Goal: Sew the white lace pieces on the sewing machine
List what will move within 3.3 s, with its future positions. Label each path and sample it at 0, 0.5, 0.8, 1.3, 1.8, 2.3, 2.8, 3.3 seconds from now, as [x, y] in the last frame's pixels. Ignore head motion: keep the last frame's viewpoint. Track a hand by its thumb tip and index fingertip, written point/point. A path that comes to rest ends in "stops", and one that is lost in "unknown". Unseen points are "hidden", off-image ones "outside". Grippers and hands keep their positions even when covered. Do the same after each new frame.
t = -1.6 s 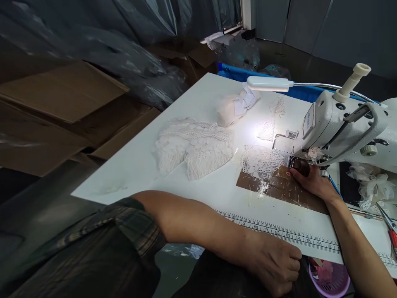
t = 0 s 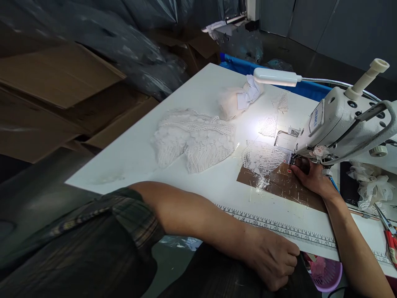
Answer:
white lace piece: [264, 158] [264, 158] [264, 158] [264, 158] [264, 158] [274, 160] [265, 141] [265, 141]
left hand: [286, 266]/[270, 269] [285, 265]/[271, 268] [286, 265]/[271, 268] [286, 265]/[272, 268] [297, 282]/[286, 281] [268, 159]/[254, 156] [247, 131]/[250, 120] [221, 148]/[215, 150]

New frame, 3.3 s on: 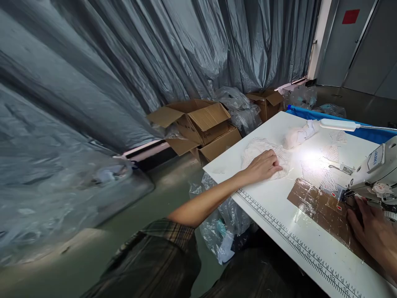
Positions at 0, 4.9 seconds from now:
left hand: [280, 168]/[275, 168] [336, 205]/[327, 200]
right hand: [347, 209]/[350, 198] [379, 200]/[382, 211]

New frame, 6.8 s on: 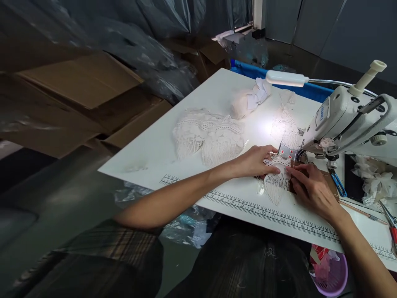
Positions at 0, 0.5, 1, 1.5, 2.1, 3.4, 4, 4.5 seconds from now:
white lace piece: [277, 177] [277, 174] [276, 173] [276, 174] [275, 174] [281, 172] [283, 171] [284, 169]
left hand: [281, 172]/[277, 153] [280, 168]/[277, 151] [281, 170]/[276, 152] [281, 171]/[275, 151] [280, 170]/[276, 151] [290, 172]/[291, 162] [290, 168]/[296, 160] [290, 168]/[296, 159]
right hand: [295, 180]/[285, 169] [298, 177]/[292, 163] [298, 180]/[288, 171] [296, 186]/[285, 179] [296, 186]/[284, 179] [296, 182]/[288, 172] [297, 180]/[289, 170] [298, 178]/[290, 170]

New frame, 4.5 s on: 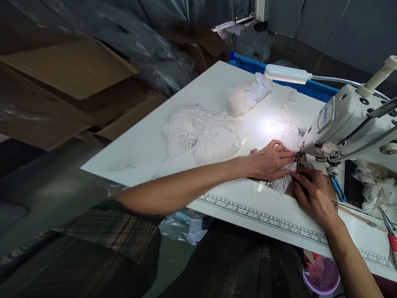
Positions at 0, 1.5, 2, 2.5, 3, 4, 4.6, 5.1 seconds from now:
white lace piece: [282, 171] [286, 163] [286, 161] [289, 157] [288, 156] [288, 156] [288, 153] [288, 149]
left hand: [289, 171]/[295, 161] [293, 167]/[295, 158] [289, 152]/[294, 145] [286, 177]/[287, 177] [286, 170]/[285, 177] [289, 175]/[286, 178] [285, 184]/[286, 182] [283, 183]/[284, 178]
right hand: [296, 182]/[289, 173] [300, 177]/[297, 162] [303, 178]/[299, 166] [303, 179]/[300, 166] [311, 167]/[304, 166] [303, 177]/[292, 167] [301, 179]/[291, 170] [301, 177]/[292, 167]

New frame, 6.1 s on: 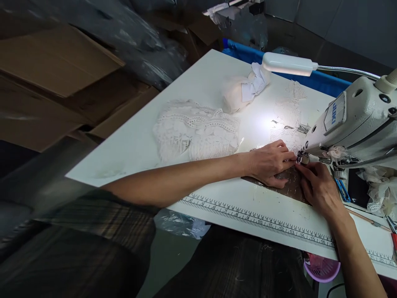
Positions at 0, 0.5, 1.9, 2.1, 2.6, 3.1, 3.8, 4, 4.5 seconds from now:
white lace piece: [288, 140] [288, 137] [285, 128] [286, 131] stops
white lace piece: hidden hidden hidden hidden [198, 135] [281, 185] [292, 182] [293, 184] [275, 180]
left hand: [287, 181]/[290, 168] [288, 180]/[294, 162] [289, 167]/[296, 142] [280, 171]/[284, 153] [219, 140]/[216, 146] [293, 203]/[294, 198] [275, 160]/[283, 157] [282, 178]/[284, 176] [283, 176]/[281, 153]
right hand: [303, 176]/[294, 165] [312, 174]/[305, 164] [309, 178]/[303, 169] [308, 179]/[303, 168] [305, 180]/[302, 167] [291, 207]/[288, 195] [314, 172]/[312, 181] [312, 176]/[316, 184] [293, 174]/[287, 166]

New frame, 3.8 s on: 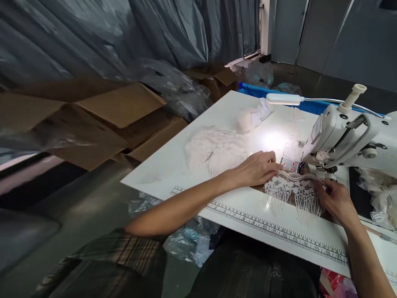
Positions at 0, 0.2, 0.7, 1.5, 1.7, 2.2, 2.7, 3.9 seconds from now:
white lace piece: [294, 190] [295, 192] [278, 187] [278, 183] [277, 182] [278, 182] [278, 182] [280, 187]
left hand: [277, 170]/[284, 168] [285, 186]/[287, 185] [284, 183]/[282, 164] [278, 176]/[276, 161] [278, 175]/[276, 162] [280, 175]/[277, 161] [279, 176]/[278, 162] [287, 185]/[290, 181]
right hand: [313, 179]/[313, 190] [312, 184]/[317, 192] [292, 179]/[288, 175] [301, 186]/[292, 175] [299, 187]/[291, 177] [300, 188]/[291, 178] [297, 196]/[286, 190] [296, 196]/[286, 189]

